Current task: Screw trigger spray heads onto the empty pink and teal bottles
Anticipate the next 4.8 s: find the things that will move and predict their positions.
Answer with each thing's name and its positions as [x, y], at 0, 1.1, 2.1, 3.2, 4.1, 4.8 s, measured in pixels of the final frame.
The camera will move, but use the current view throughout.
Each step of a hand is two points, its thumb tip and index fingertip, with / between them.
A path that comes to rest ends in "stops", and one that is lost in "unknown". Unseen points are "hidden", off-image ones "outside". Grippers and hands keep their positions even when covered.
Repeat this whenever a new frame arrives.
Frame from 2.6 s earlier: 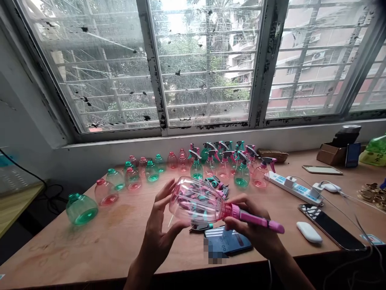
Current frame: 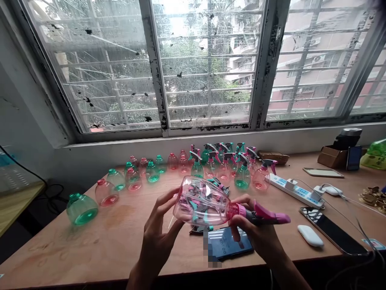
left hand: [186, 218]/[180, 197] [195, 231]/[184, 199] [191, 229]/[181, 201] [185, 218]/[179, 199] [189, 218]/[182, 195] [188, 222]/[180, 197]
right hand: [229, 215]/[232, 210] [232, 219]/[238, 209] [227, 220]/[234, 211] [225, 216]/[230, 211] [221, 222]/[227, 211] [227, 213]/[232, 209]

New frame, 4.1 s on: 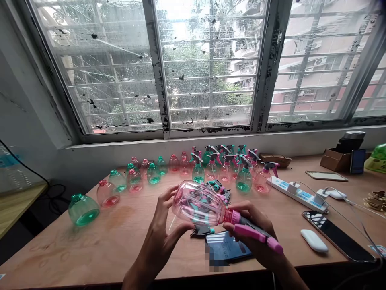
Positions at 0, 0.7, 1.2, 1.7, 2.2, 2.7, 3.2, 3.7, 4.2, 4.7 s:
left hand: [190, 220]/[184, 196] [190, 224]/[182, 199] [194, 225]/[183, 201] [192, 226]/[183, 197] [194, 225]/[184, 199] [185, 219]/[183, 198] [189, 217]/[185, 197] [188, 216]/[184, 195] [186, 212]/[186, 194] [188, 215]/[185, 199]
right hand: [223, 224]/[229, 213] [229, 215]/[233, 211] [228, 222]/[234, 211] [225, 225]/[232, 213] [224, 222]/[232, 212] [225, 224]/[231, 212] [225, 223]/[231, 212] [224, 221]/[231, 211] [224, 224]/[231, 211] [224, 228]/[229, 214]

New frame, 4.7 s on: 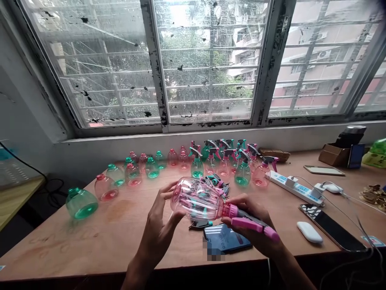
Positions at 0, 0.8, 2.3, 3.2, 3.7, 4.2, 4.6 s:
pink spray bottle with trigger head: [201, 201] [206, 196] [205, 193] [210, 193] [207, 195] [201, 206] [203, 207]
left hand: [186, 209]/[182, 193] [189, 209]/[186, 189] [187, 204]/[184, 190] [191, 208]/[190, 189] [198, 210]/[189, 191] [183, 201]/[182, 183] [194, 204]/[192, 190]
right hand: [221, 222]/[226, 208] [225, 208]/[232, 207] [223, 207]/[228, 203] [229, 195]/[231, 214] [225, 199]/[229, 216] [217, 223]/[218, 208] [219, 208]/[225, 212]

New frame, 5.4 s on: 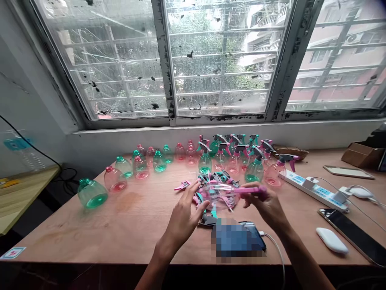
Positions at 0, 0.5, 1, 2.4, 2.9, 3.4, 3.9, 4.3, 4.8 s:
pink spray bottle with trigger head: [221, 194] [236, 173] [233, 170] [237, 171] stops
teal plastic bottle: [92, 194] [92, 194] [92, 194] [161, 209] [177, 205] [166, 201] [164, 201] [169, 190] [185, 194]
teal and gray trigger spray head: hidden hidden hidden hidden hidden [218, 183] [209, 185] [219, 185] [282, 202]
left hand: [206, 202]/[203, 183] [210, 205]/[211, 202] [212, 208]/[214, 207] [167, 213]/[160, 198] [184, 213]/[181, 192] [174, 207]/[169, 186] [173, 209]/[168, 185] [178, 200]/[172, 179] [193, 208]/[183, 177]
right hand: [240, 193]/[240, 192] [234, 169]/[236, 167] [236, 165]/[237, 162] [214, 196]/[213, 194] [205, 201]/[207, 195] [214, 186]/[214, 180] [200, 190]/[199, 183] [210, 188]/[214, 186] [276, 201]/[269, 193]

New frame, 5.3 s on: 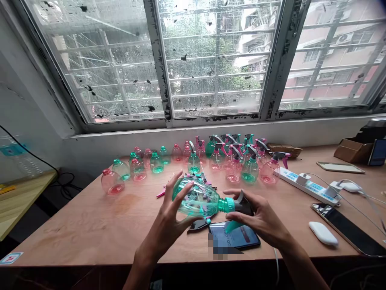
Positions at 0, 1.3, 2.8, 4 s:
teal plastic bottle: [196, 198] [200, 193] [210, 245] [213, 244]
teal and gray trigger spray head: [240, 207] [249, 214] [248, 257] [248, 249]
left hand: [199, 213]/[194, 182] [195, 207]/[180, 179] [201, 272]/[195, 215] [202, 274]/[201, 219]
right hand: [224, 216]/[223, 199] [226, 214]/[233, 203] [235, 261]/[233, 251] [235, 252]/[234, 245]

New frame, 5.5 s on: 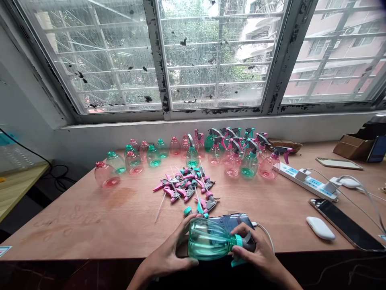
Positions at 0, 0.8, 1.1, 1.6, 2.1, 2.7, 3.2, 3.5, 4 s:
left hand: [197, 264]/[198, 215] [195, 265]/[198, 215] [193, 250]/[198, 214] [197, 270]/[195, 211] [197, 269]/[198, 213] [197, 262]/[193, 209] [195, 273]/[197, 213] [196, 265]/[195, 210] [195, 272]/[199, 215]

